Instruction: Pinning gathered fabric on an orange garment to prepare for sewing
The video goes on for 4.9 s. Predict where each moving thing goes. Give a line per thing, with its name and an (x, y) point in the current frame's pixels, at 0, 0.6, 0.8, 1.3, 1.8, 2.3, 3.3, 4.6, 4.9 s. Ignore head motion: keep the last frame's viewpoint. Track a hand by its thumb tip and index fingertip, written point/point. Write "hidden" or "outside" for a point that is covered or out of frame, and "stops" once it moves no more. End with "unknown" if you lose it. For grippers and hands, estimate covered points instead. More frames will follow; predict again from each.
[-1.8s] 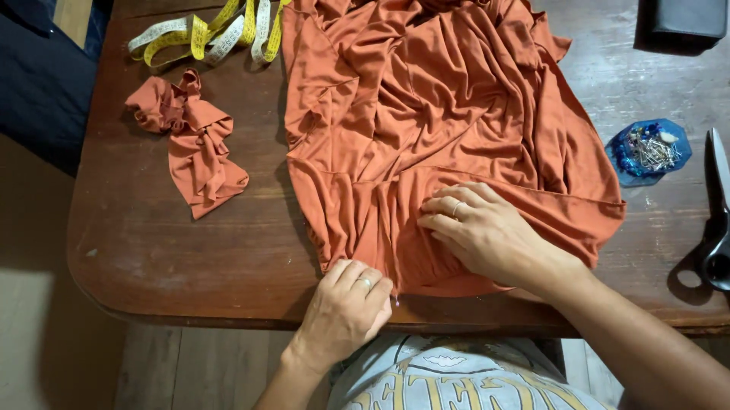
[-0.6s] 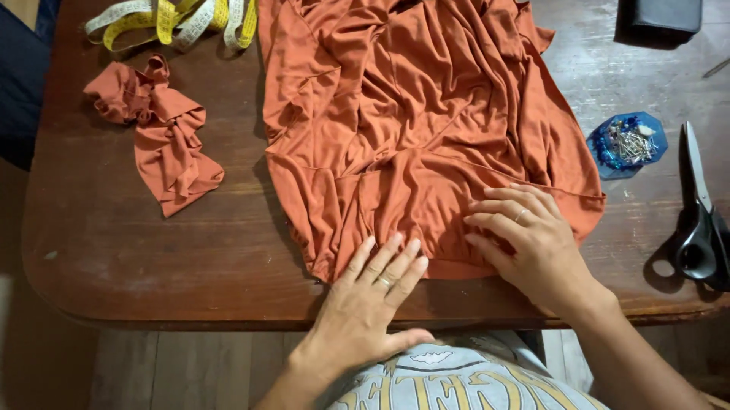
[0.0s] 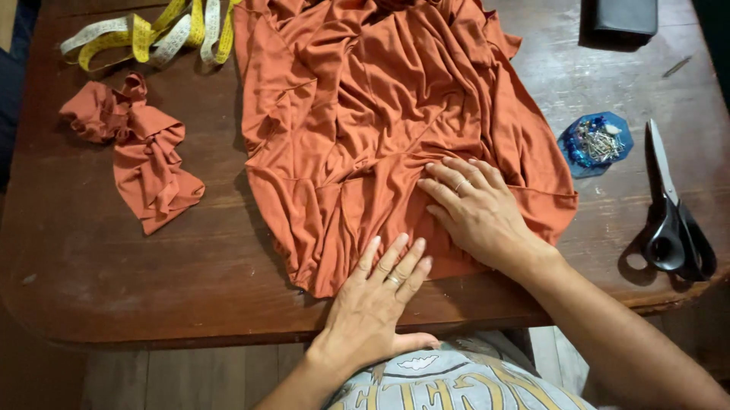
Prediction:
left hand: (441, 347)/(432, 258) (453, 334)/(440, 244) (397, 254)/(396, 235) (427, 261)/(417, 259) (426, 257)/(413, 257) (423, 256)/(416, 260) (427, 273)/(419, 273) (434, 283)/(420, 279) (421, 295)/(420, 289)
right hand: (428, 208)/(421, 181) (481, 251)/(482, 242) (462, 289)/(465, 279) (433, 317)/(434, 281) (433, 319)/(432, 280) stops

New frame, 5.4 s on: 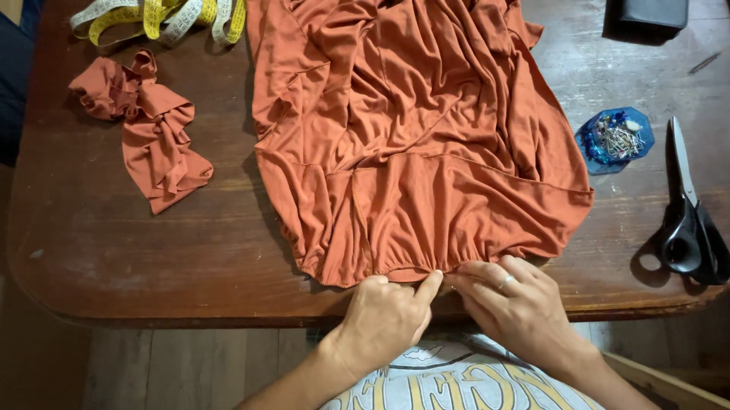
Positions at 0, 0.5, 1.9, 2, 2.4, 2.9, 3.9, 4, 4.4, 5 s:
left hand: (429, 300)/(438, 272) (400, 272)/(400, 262) (436, 267)/(429, 281) (438, 266)/(426, 283) (435, 269)/(429, 279) (430, 272)/(426, 278) (439, 276)/(426, 281) (438, 277)/(425, 282) (431, 274)/(424, 282) (389, 261)/(388, 258)
right hand: (460, 288)/(451, 275) (452, 281)/(445, 269) (452, 279)/(451, 269) (452, 280)/(451, 269) (496, 255)/(496, 246) (464, 268)/(458, 259) (449, 273)/(458, 279) (451, 273)/(458, 279) (447, 278)/(447, 275) (463, 306)/(448, 273)

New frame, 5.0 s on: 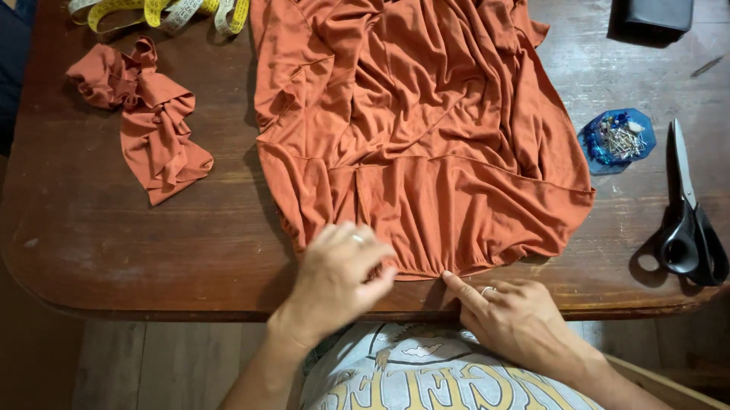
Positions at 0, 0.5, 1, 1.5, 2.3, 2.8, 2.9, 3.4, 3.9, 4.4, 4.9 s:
left hand: (391, 258)/(391, 255) (428, 270)/(415, 270) (421, 264)/(412, 272) (421, 267)/(411, 271) (420, 296)/(438, 276) (434, 287)/(446, 277) (430, 282)/(439, 276) (432, 274)/(438, 276) (430, 274)/(439, 270) (421, 272)/(436, 264) (435, 261)/(438, 272)
right hand: (463, 305)/(449, 272) (466, 307)/(452, 269) (466, 304)/(454, 268) (464, 300)/(451, 272) (465, 305)/(453, 276) (471, 295)/(461, 275) (468, 283)/(467, 275) (462, 274)/(459, 261) (463, 280)/(454, 270) (455, 285)/(446, 273) (457, 283)/(448, 275)

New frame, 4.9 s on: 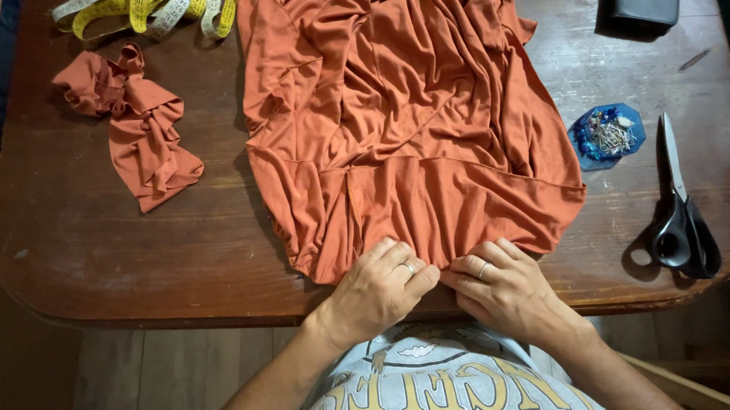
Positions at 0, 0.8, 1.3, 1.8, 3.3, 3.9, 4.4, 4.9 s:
left hand: (425, 262)/(428, 273) (425, 276)/(427, 275) (424, 278)/(422, 279) (437, 280)/(431, 279) (445, 319)/(436, 300) stops
right hand: (449, 284)/(440, 275) (443, 278)/(442, 271) (444, 277)/(445, 271) (449, 280)/(448, 272) (652, 144)/(655, 136) (615, 136)/(610, 132) (624, 136)/(629, 141) (649, 128)/(643, 122)

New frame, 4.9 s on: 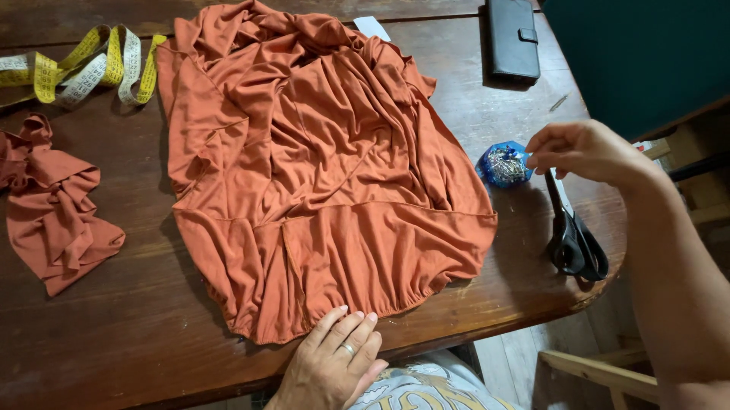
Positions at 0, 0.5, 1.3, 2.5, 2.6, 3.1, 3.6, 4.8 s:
sewing pin: hidden hidden hidden hidden hidden hidden (524, 165) (421, 262)
right hand: (530, 162)/(526, 157) (533, 203)/(514, 183) (511, 168)/(521, 168) (526, 155)/(524, 161) (523, 156)/(522, 158) (514, 170)/(526, 171) (527, 157)/(529, 168) (429, 272)/(430, 270)

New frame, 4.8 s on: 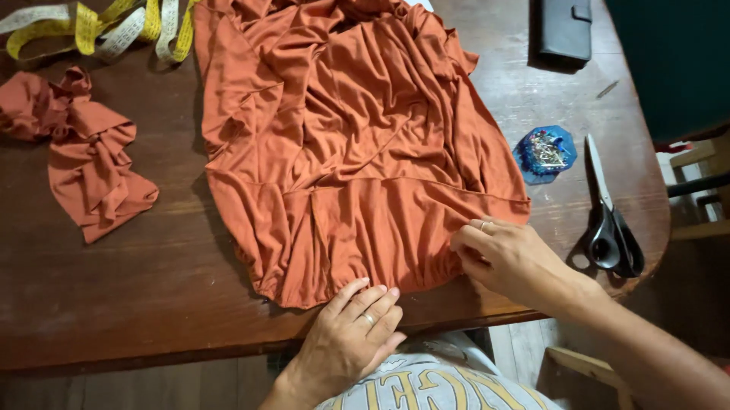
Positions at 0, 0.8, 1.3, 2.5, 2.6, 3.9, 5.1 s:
sewing pin: (452, 244) (403, 278) (395, 285) (394, 283) (395, 283) (399, 293) (396, 306)
left hand: (406, 333)/(402, 311) (395, 322)/(395, 310) (384, 309)/(390, 299) (380, 283)/(384, 294) (382, 282)/(384, 295) stops
right hand: (460, 254)/(460, 252) (412, 280)/(413, 272) (405, 287)/(407, 280) (402, 285)/(405, 280) (402, 285)/(405, 280) (404, 294)/(409, 288) (395, 310)/(398, 315)

